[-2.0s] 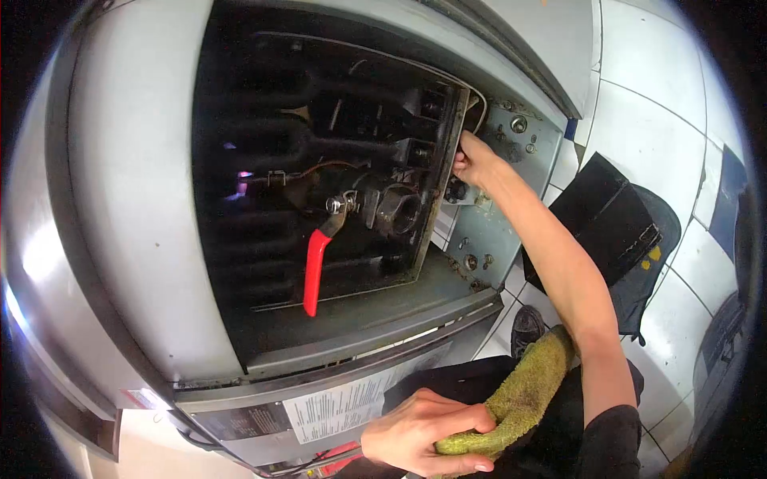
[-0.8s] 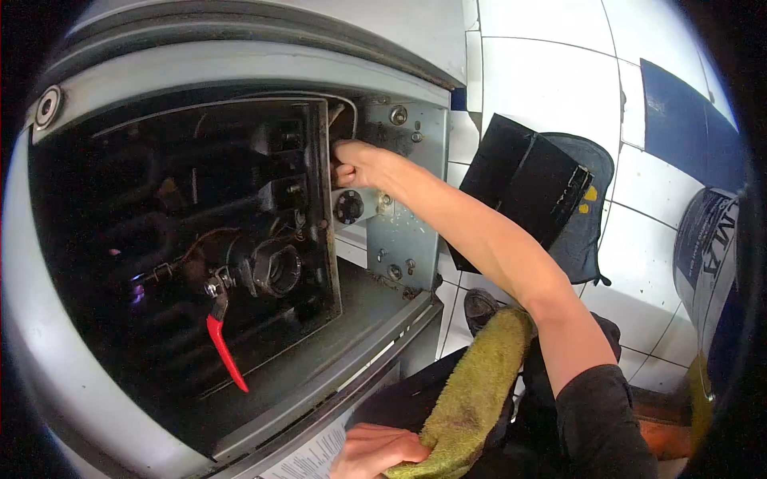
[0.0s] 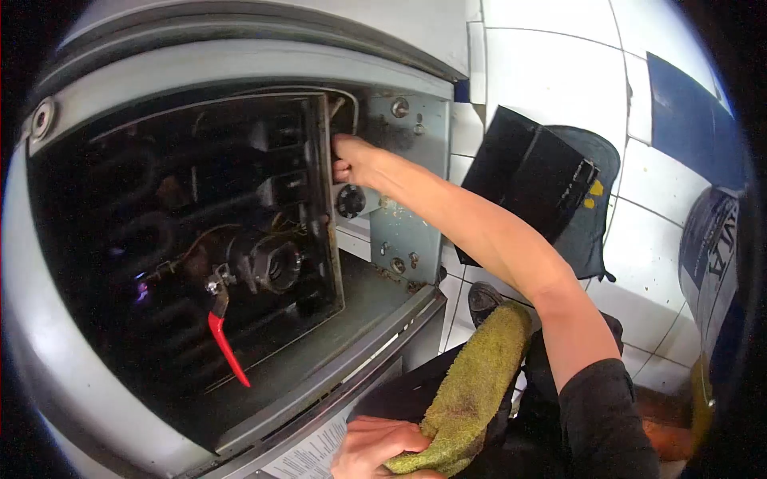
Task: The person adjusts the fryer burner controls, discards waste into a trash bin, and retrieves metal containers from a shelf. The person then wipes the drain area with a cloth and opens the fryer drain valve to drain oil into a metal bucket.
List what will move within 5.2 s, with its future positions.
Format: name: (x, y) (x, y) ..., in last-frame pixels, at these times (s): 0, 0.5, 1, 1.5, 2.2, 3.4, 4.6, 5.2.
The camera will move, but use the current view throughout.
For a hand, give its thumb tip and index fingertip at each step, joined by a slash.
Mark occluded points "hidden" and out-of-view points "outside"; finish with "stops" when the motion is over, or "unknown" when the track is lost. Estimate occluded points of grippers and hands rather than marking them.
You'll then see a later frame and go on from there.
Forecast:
green cleaning cloth: (471, 395) (448, 407) (452, 419) (487, 437) hidden hidden hidden hidden
left hand: (430, 475)/(414, 441) outside/(421, 453) outside/(425, 465) (515, 427)/(495, 390) unknown
right hand: (330, 147)/(325, 148) (326, 163)/(340, 170) (334, 163)/(344, 158) (492, 160)/(511, 177) unknown

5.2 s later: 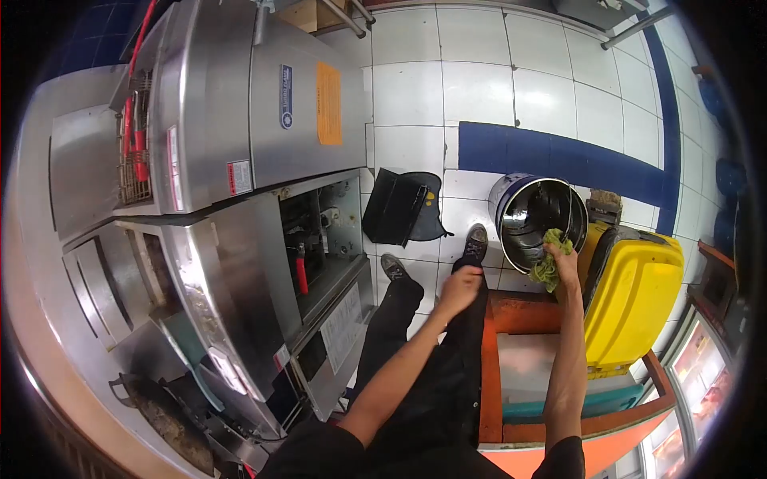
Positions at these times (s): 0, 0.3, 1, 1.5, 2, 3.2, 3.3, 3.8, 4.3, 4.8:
black bent metal panel: (394, 208) (394, 208) (399, 211) (403, 217) (406, 214) stops
left hand: (477, 279)/(479, 273) (393, 259)/(396, 257) (376, 246)/(382, 248) (393, 255)/(397, 257) (398, 252)/(403, 253) (405, 248)/(403, 251) (403, 243)/(395, 242) (409, 234)/(404, 233) stops

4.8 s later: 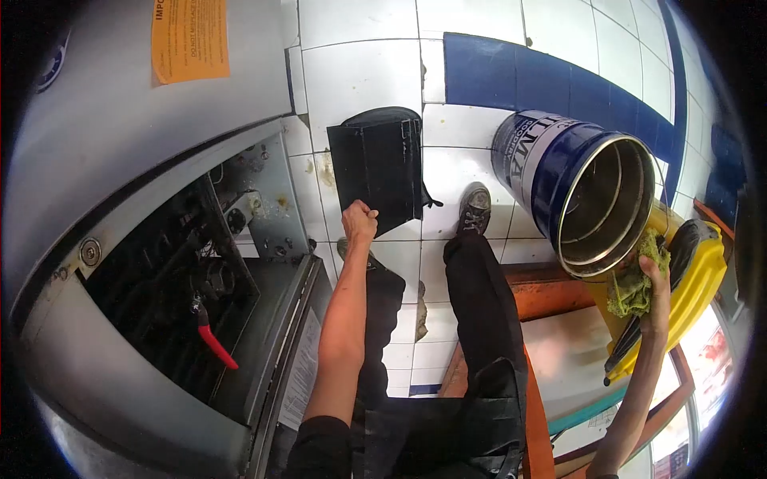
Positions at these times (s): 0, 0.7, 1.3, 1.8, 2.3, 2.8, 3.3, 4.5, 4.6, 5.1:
green cleaning cloth: (633, 281) (633, 282) (642, 271) (645, 280) (654, 309) outside outside (274, 444) (283, 453) (326, 476)
black bent metal panel: (375, 175) (374, 175) (347, 173) stops
blue metal bucket: (580, 192) (576, 193) (610, 217) (631, 227) (649, 248) (607, 475) (329, 477) (258, 403) (257, 411) (288, 432)
left hand: (374, 212)/(366, 213) (376, 213)/(366, 214) (417, 300)/(403, 305) (423, 406)/(416, 403) (437, 427)/(430, 424) (424, 449)/(420, 444) (417, 453)/(414, 448) (401, 454)/(402, 451) (400, 452)/(401, 449) (408, 448)/(408, 444)
right hand: (647, 257)/(639, 246) (648, 257)/(642, 246) (649, 246)/(647, 234) (654, 247)/(647, 240) (671, 278)/(662, 271) outside outside (252, 429)/(254, 418) (262, 439)/(262, 428) (303, 460)/(306, 448)

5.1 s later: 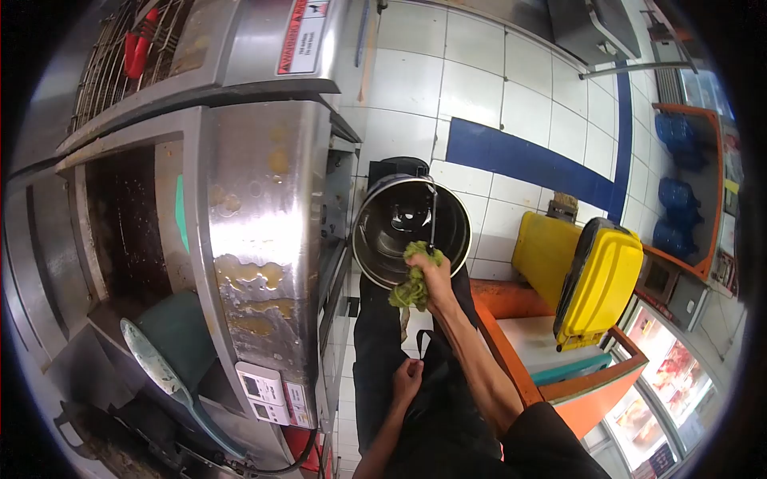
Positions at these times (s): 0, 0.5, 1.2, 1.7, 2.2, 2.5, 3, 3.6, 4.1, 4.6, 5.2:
green cleaning cloth: (413, 280) (405, 279) (384, 273) (372, 266) (372, 269) (380, 270) (404, 247) (417, 268) (418, 275) (399, 257) (378, 242)
blue metal bucket: (411, 232) (411, 228) (406, 234) (401, 231) (385, 229) (388, 230) (398, 213) (424, 213) (425, 227) (403, 216) (392, 207)
left hand: (421, 362)/(418, 363) (416, 362)/(414, 363) (389, 317)/(373, 301) (379, 299)/(360, 270) (378, 299)/(355, 268) (389, 301)/(367, 272) (385, 313)/(372, 300) (421, 350)/(420, 340) (422, 354)/(422, 345) (410, 356)/(411, 350) (407, 358)/(408, 350)
right hand: (409, 258)/(409, 255) (403, 258)/(402, 255) (382, 256)/(383, 254) (366, 255)/(364, 251) (364, 260)/(362, 257) (372, 262)/(371, 260) (403, 234)/(400, 228) (414, 251)/(413, 249) (413, 258)/(413, 256) (396, 243)/(394, 240) (374, 226)/(372, 224)

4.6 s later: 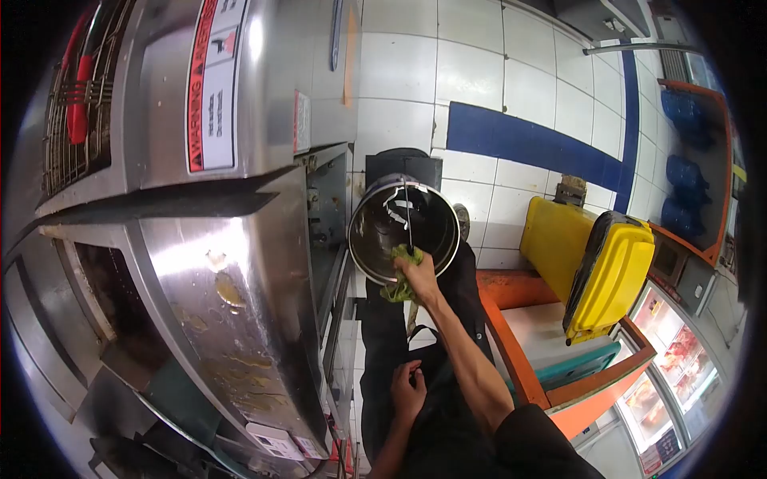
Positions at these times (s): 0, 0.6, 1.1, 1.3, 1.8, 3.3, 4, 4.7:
green cleaning cloth: (400, 277) (377, 260) (375, 256) (397, 253) (397, 256) (510, 244) (554, 225) (570, 240)
blue metal bucket: (403, 231) (389, 220) (389, 219) (389, 220) (388, 219) (497, 201) (544, 194) (538, 192)
left hand: (418, 371)/(418, 365) (415, 372)/(415, 365) (418, 375)/(418, 368) (418, 375)/(418, 369) (428, 375)/(427, 369) (441, 364)/(439, 360) (461, 355)/(459, 351) (452, 357)/(452, 352)
right hand: (396, 262)/(394, 258) (372, 245)/(370, 242) (369, 243)/(372, 238) (394, 246)/(406, 239) (398, 252)/(417, 239) (524, 221)/(521, 221) (575, 202)/(570, 203) (597, 230)/(601, 233)

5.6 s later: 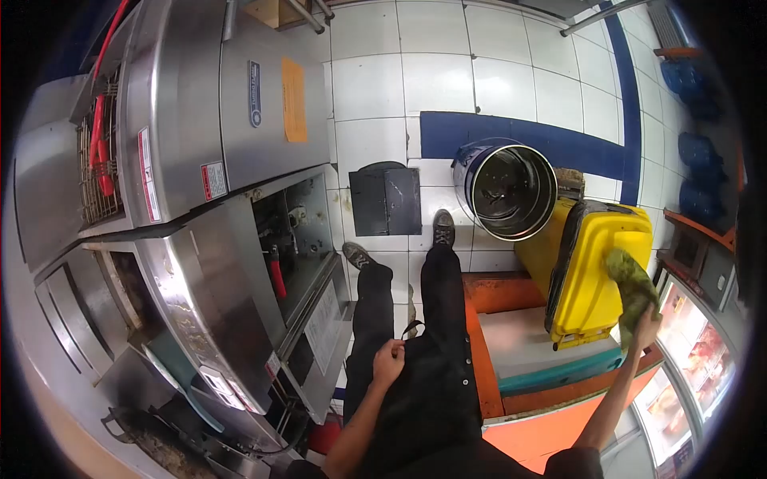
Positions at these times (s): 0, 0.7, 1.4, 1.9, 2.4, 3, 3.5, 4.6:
black bent metal panel: (386, 201) (386, 201) (377, 199) (404, 286) hidden hidden outside outside
left hand: (402, 346)/(401, 343) (372, 279)/(373, 275) (378, 296)/(378, 291) (375, 372)/(374, 366) (364, 372)/(362, 363) (411, 418)/(409, 410) (421, 459)/(422, 454) outside
right hand: (650, 300)/(653, 308) (420, 225)/(423, 227) (401, 227)/(406, 225) (426, 285)/(435, 281) unknown

